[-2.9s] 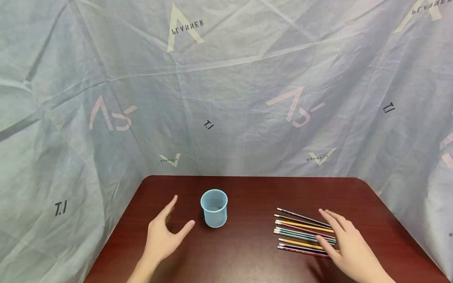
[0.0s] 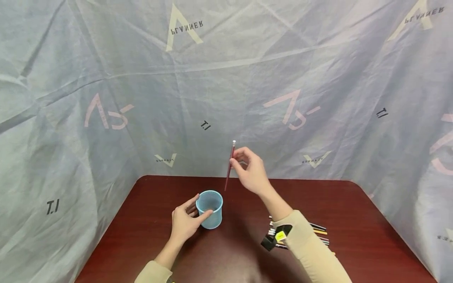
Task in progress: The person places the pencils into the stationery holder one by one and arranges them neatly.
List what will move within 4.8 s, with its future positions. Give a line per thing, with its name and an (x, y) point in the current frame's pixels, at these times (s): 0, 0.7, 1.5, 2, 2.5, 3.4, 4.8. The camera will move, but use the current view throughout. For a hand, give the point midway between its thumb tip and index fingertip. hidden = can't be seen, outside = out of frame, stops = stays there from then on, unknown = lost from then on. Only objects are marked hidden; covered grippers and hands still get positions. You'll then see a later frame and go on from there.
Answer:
red pencil: (230, 166) (204, 186) (202, 194) stops
right hand: (233, 159) (203, 178) (201, 188) (202, 189) (218, 180) (290, 216) (291, 251)

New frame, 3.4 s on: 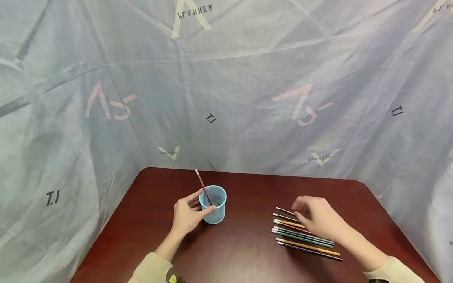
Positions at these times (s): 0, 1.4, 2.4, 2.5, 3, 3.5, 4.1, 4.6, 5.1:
dark navy pencil: (309, 252) (298, 249) (289, 200) (282, 198) (260, 177) (236, 171) (220, 178) (212, 187) (209, 190)
right hand: (297, 216) (295, 251) (284, 195) (279, 192) (262, 172) (238, 164) (221, 171) (213, 180) (208, 183)

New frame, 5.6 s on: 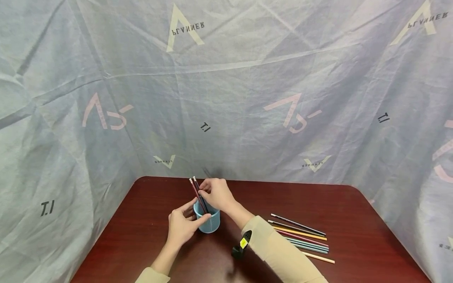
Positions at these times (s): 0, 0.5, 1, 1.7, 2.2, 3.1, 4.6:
yellow pencil: (306, 254) (306, 254) (306, 254) (306, 254) (306, 254) (306, 254) (294, 254)
right hand: (202, 191) (200, 192) (205, 191) (238, 182) (263, 190) (289, 217) (291, 252)

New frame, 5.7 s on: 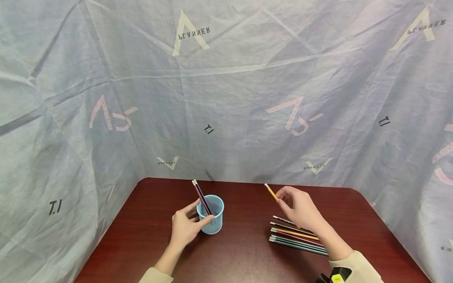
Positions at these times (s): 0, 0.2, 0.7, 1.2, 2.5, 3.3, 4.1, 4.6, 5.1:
yellow pencil: (280, 204) (274, 200) (255, 186) (239, 178) (212, 194) (208, 198) stops
right hand: (279, 201) (273, 194) (259, 181) (243, 174) (213, 189) (208, 193) (210, 193) (233, 188) (267, 188)

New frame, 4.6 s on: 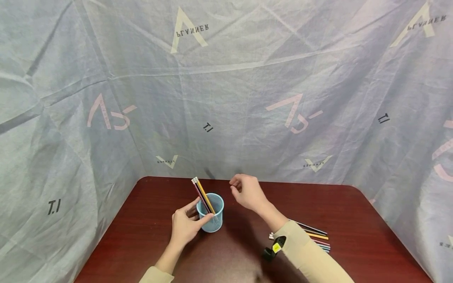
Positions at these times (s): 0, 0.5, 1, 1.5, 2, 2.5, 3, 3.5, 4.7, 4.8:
black pencil with silver lettering: (302, 225) (302, 225) (302, 225) (302, 225) (302, 225) (299, 222) (296, 211) (279, 193) (223, 174) (222, 175)
right hand: (233, 186) (267, 186) (289, 195) (296, 209) (294, 220) (293, 222) (293, 207) (276, 190) (225, 169) (223, 170)

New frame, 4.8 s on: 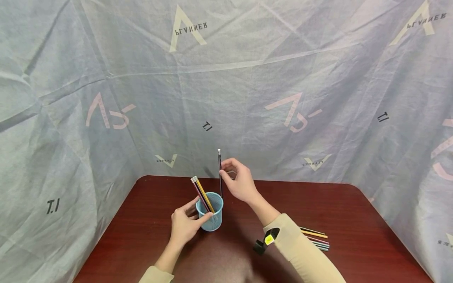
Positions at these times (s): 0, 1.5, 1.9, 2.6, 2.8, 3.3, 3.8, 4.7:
black pencil with silver lettering: (221, 175) (207, 195) stops
right hand: (222, 169) (207, 191) (207, 192) (242, 188) (262, 191) (292, 216) (294, 228) (294, 226)

